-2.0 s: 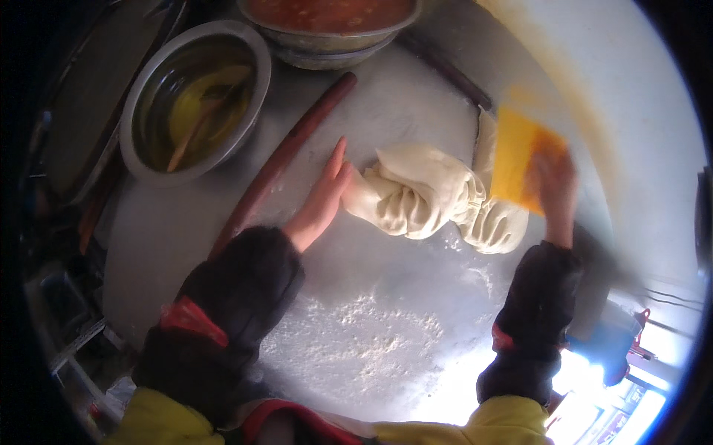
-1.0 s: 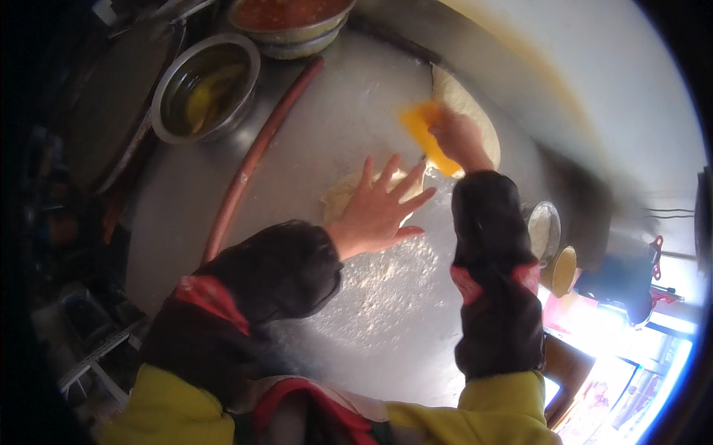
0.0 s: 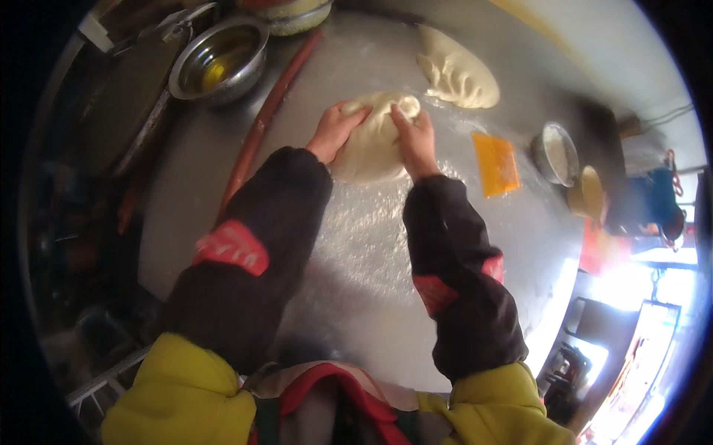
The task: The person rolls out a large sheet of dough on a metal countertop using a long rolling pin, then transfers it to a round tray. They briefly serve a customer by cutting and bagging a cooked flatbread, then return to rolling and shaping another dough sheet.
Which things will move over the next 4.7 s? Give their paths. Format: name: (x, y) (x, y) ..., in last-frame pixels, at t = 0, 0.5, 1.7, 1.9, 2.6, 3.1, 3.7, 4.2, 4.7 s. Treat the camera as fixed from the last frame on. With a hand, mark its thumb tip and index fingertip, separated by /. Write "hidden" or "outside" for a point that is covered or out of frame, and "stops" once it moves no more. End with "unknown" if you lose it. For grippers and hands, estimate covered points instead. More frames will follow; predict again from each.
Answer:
orange plastic dough scraper: (496, 164) (496, 164) (496, 164) (496, 164) (496, 164) (498, 163) (432, 182) (471, 180) (514, 136)
large round dough portion: (373, 138) (387, 224) (394, 208) (402, 205) (411, 220) (406, 221) (401, 228) (405, 220) (405, 220)
small dough scrap: hidden hidden hidden hidden hidden hidden hidden (447, 117) (455, 67)
left hand: (372, 109)/(370, 105) (399, 194)/(394, 156) (341, 208)/(326, 183) (367, 188)/(360, 173) (411, 190)/(415, 170) (416, 203)/(430, 187) (449, 186)/(452, 193) (433, 120)/(450, 115) (390, 105)/(404, 82)
right hand: (399, 108)/(405, 110) (418, 193)/(441, 169) (449, 199)/(468, 190) (436, 177)/(445, 168) (440, 219)/(460, 183) (498, 164)/(503, 155) (453, 194)/(445, 183) (485, 200)/(485, 192) (518, 133)/(519, 132)

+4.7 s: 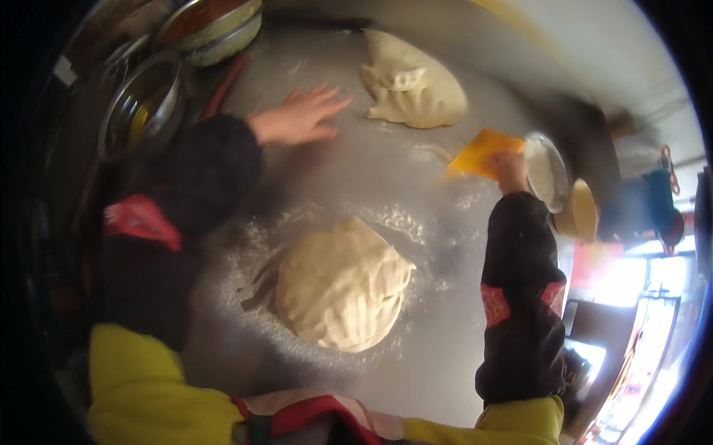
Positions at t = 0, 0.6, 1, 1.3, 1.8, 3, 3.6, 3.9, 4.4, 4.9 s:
orange plastic dough scraper: (485, 155) (443, 41) (386, 90) (434, 75) (374, 42) (485, 193) (485, 162) (382, 93) (403, 221) (496, 264)
smaller dough lump: (414, 86) (414, 86) (345, 60) (324, 65) (323, 62) (372, 90) (372, 90) (344, 84) (352, 88) (352, 88)
right hand: (490, 149)/(491, 148) (445, 34)/(446, 26) (387, 86)/(393, 89) (430, 71)/(434, 74) (367, 54)/(364, 48) (495, 194)/(493, 185) (484, 160)/(482, 155) (378, 70)/(386, 74) (432, 239)/(427, 230) (372, 257)/(380, 236)

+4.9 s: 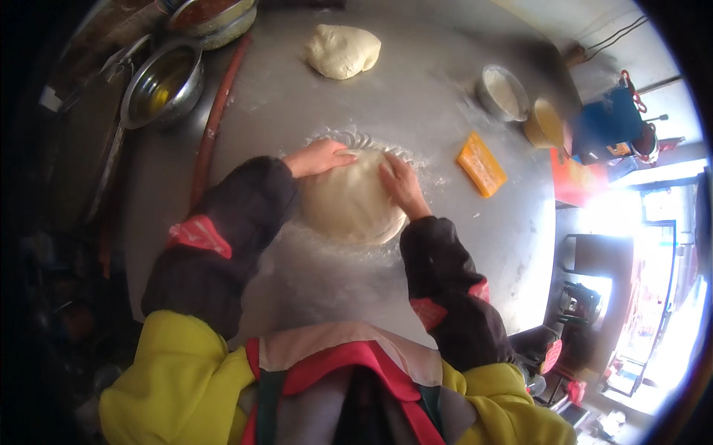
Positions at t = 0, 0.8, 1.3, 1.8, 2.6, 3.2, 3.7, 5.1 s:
left hand: (354, 159)/(349, 160) (355, 189)/(355, 152) (331, 187)/(335, 162) (333, 166)/(337, 138) (339, 211)/(347, 186) (526, 270)/(540, 260) (582, 279)/(589, 275) (599, 262)/(598, 259)
right hand: (381, 166)/(384, 154) (348, 194)/(358, 161) (345, 186)/(354, 158) (348, 176)/(362, 146) (492, 338)/(489, 338) (523, 389)/(523, 388) (508, 393)/(505, 394) (583, 339)/(581, 339)

